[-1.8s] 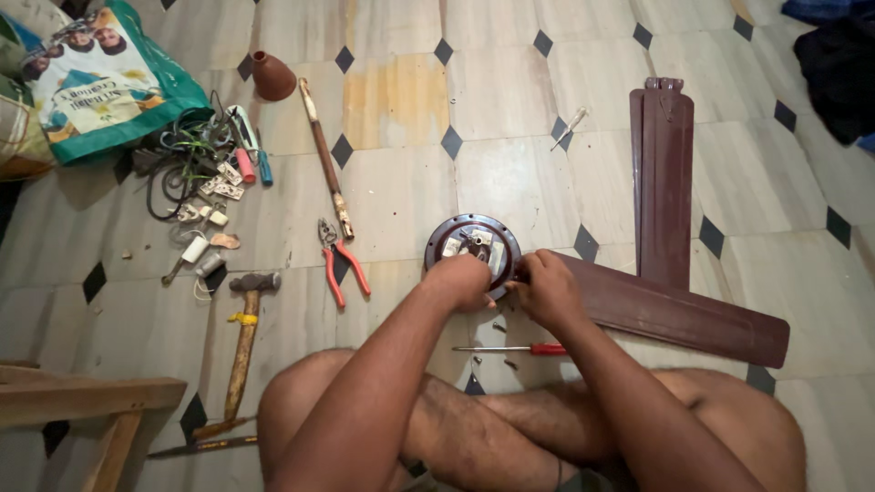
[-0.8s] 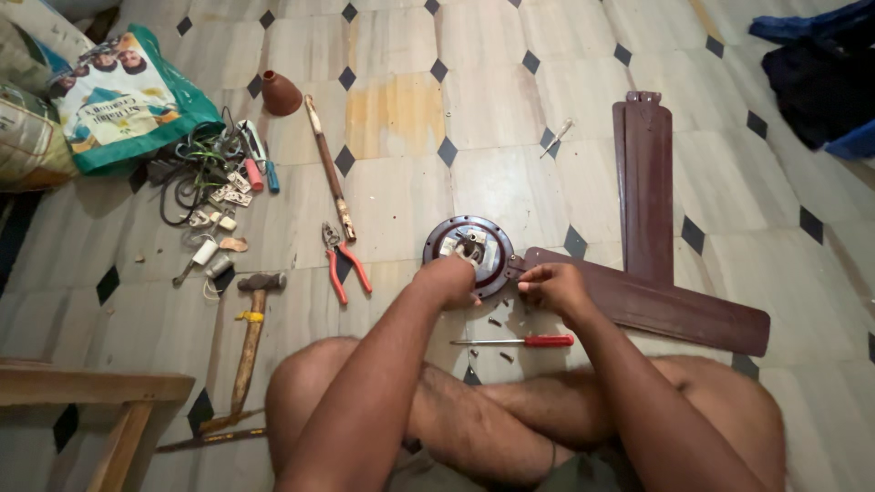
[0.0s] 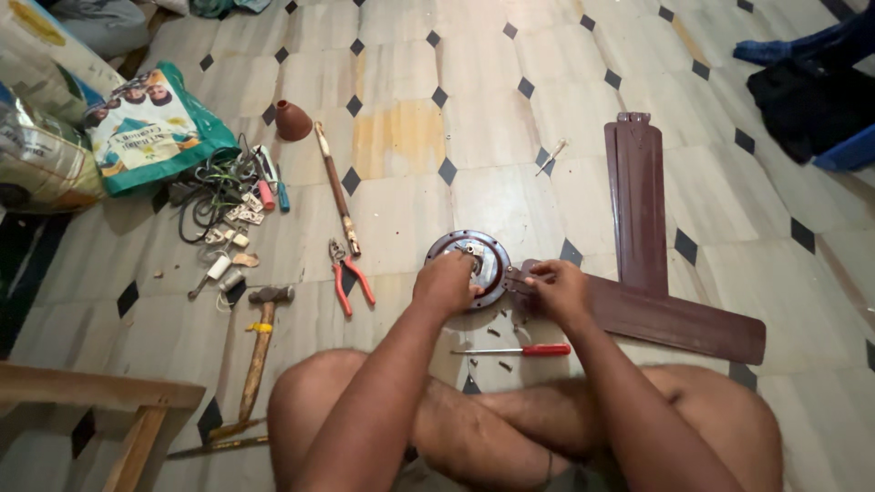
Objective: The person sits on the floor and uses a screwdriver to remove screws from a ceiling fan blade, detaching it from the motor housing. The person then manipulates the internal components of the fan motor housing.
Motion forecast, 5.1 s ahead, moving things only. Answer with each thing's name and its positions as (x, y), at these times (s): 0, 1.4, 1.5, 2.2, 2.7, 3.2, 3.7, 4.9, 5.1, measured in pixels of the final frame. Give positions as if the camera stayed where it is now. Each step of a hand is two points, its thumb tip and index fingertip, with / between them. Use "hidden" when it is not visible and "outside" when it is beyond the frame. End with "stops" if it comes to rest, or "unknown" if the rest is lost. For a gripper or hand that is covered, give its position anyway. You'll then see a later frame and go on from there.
maroon fan blade: (643, 313) (647, 310) (646, 311) (647, 310) (646, 314) (637, 311) (631, 315) (638, 198) (658, 194)
left hand: (482, 292)/(470, 269) (488, 302)/(492, 300) (489, 302)/(492, 298) (488, 305)/(488, 303) (488, 304)/(490, 300) (517, 308)/(506, 299) (552, 323)/(549, 317) (645, 237)/(638, 243) (662, 197)/(663, 203)
right hand: (528, 279)/(534, 267) (511, 277)/(509, 272) (513, 280)/(510, 273) (521, 284)/(512, 266) (518, 302)/(517, 297) (548, 276)/(549, 271) (577, 276)/(580, 268) (697, 159)/(692, 165) (728, 157)/(707, 175)

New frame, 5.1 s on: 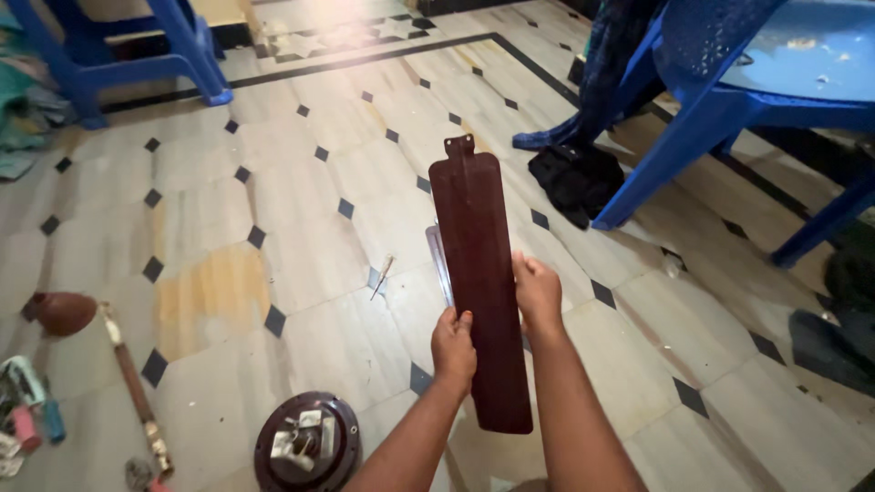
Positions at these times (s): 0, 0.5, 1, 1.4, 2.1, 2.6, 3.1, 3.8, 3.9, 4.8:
maroon fan blade: (483, 290) (483, 311) (478, 313) (479, 314) (482, 288) stops
round maroon fan motor housing: (309, 447) (309, 447) (309, 447) (309, 447) (309, 447) (309, 447) (309, 447) (305, 404) (305, 406) (305, 420)
left hand: (469, 309)/(474, 313) (466, 312)/(468, 321) (464, 311)/(464, 315) (471, 313)/(454, 321) (452, 399)/(448, 393) (281, 485)/(268, 475) outside/(274, 487) (308, 458)/(293, 450) (307, 457)/(292, 450) (306, 454)/(274, 421)
right hand: (515, 257)/(507, 274) (520, 319)/(511, 319) (511, 322)/(510, 319) (510, 324)/(511, 319) (454, 339)/(455, 331) (369, 383)/(369, 376) (380, 372)/(378, 370) (365, 385)/(369, 385) (374, 389)/(378, 391) (329, 444)/(330, 402)

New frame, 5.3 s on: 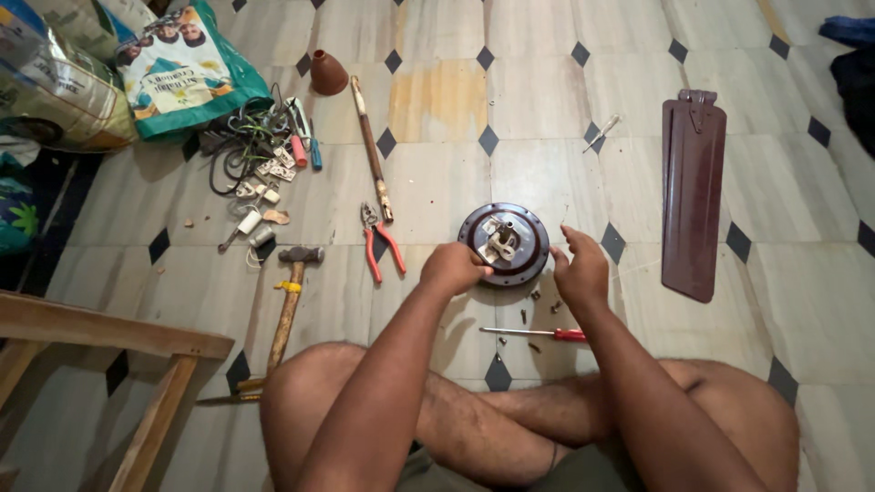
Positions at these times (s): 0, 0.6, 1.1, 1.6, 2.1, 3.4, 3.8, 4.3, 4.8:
left hand: (491, 274)/(481, 268) (458, 252)/(457, 238) (453, 243)/(448, 228) (473, 247)/(449, 226) (465, 237)/(447, 225) (492, 249)/(496, 236) (490, 234)/(503, 213) (495, 248)/(492, 223) (493, 250)/(492, 227)
right hand: (552, 249)/(564, 228) (586, 241)/(603, 227) (552, 257)/(558, 247) (535, 251)/(536, 260) (545, 227)/(557, 216) (542, 241)/(549, 215) (541, 242)/(547, 217) (539, 245)/(543, 219) (516, 254)/(515, 238)

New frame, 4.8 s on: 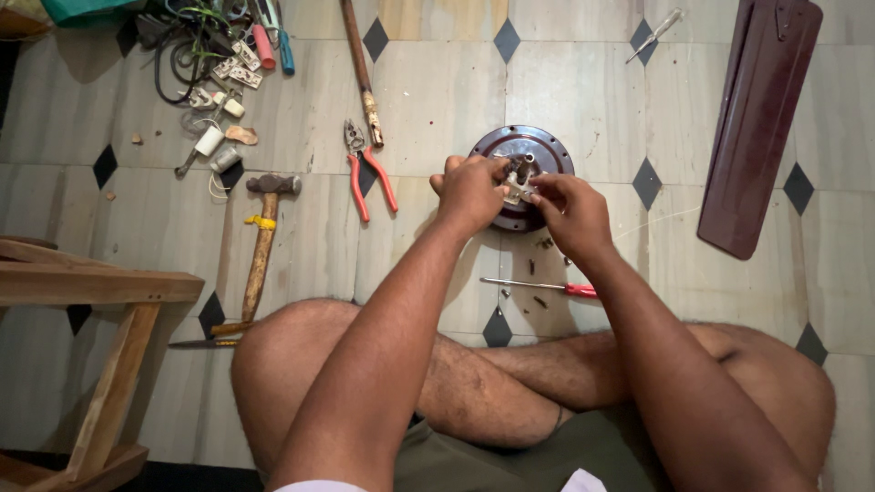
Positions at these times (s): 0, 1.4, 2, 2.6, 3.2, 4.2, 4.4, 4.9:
white plastic wire connector bracket: (518, 189) (526, 163) (519, 172) (515, 188) (528, 180) (536, 161) (527, 153) (530, 159)
left hand: (505, 192)/(506, 163) (510, 172)/(514, 149) (503, 177)/(507, 143) (511, 195)/(510, 157) (520, 189)/(507, 182) (512, 185)/(518, 163) (504, 176)/(503, 156) (499, 185)/(505, 167)
right hand: (533, 200)/(534, 179) (552, 168)/(546, 157) (538, 183)/(529, 169) (532, 195)/(529, 178) (538, 190)/(540, 172) (546, 163)/(548, 147) (541, 171)/(543, 145) (546, 177)/(540, 145)

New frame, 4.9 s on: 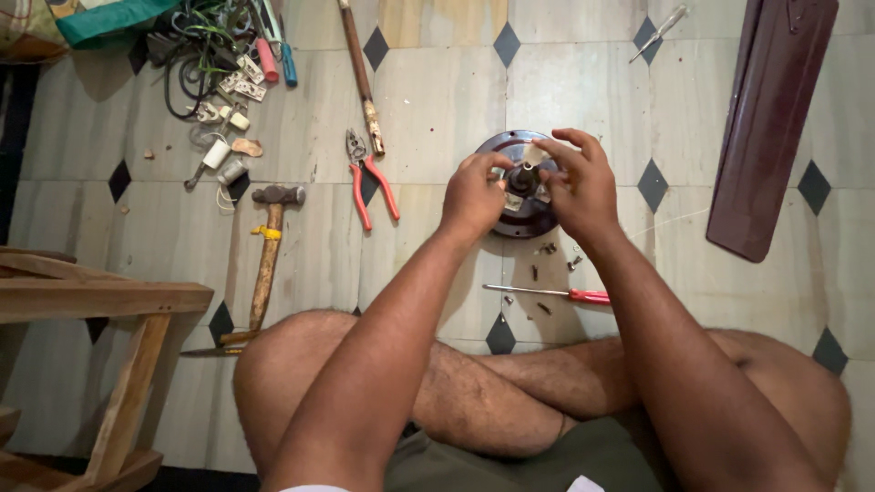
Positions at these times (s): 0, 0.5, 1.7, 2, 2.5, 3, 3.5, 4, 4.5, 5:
white plastic wire connector bracket: (528, 159) (525, 175) (527, 176) (520, 175) (515, 173) (517, 174) (515, 159) (517, 155) (512, 161) (525, 163)
left hand: (501, 184)/(506, 167) (508, 192)/(512, 173) (506, 179)/(515, 144) (501, 178)/(517, 151) (487, 184)/(501, 164) (521, 199)/(511, 167) (506, 172)/(504, 152) (508, 164)/(504, 149) (516, 179)/(501, 160) (510, 179)/(517, 163)
right hand: (546, 175)/(538, 144) (544, 180)/(526, 158) (527, 199)/(548, 186) (530, 197)/(543, 172) (537, 190)/(542, 172) (535, 183)/(540, 174) (538, 175)/(538, 164) (547, 172)/(548, 157) (546, 173)/(546, 158) (535, 180)/(533, 150)

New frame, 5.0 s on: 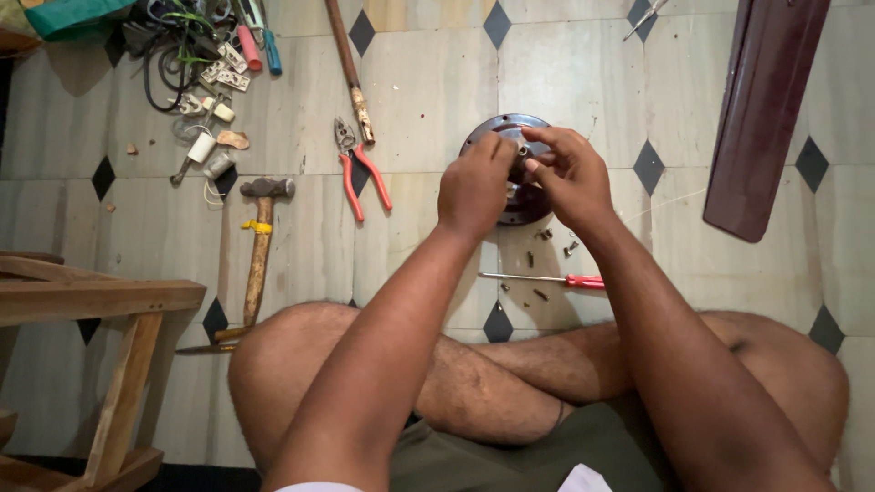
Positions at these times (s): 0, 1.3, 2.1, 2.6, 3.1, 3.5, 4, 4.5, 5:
left hand: (504, 165)/(510, 148) (511, 175)/(506, 152) (510, 171)/(489, 137) (494, 177)/(486, 135) (513, 169)/(500, 155) (509, 161)/(507, 136) (519, 167)/(507, 132) (513, 148)/(514, 148) (512, 145)/(509, 157)
right hand: (530, 166)/(526, 134) (545, 151)/(550, 134) (530, 164)/(519, 133) (545, 157)/(523, 133) (543, 154)/(527, 136) (532, 161)/(537, 140) (534, 149)/(538, 127) (546, 142)/(543, 131) (548, 143)/(542, 141)

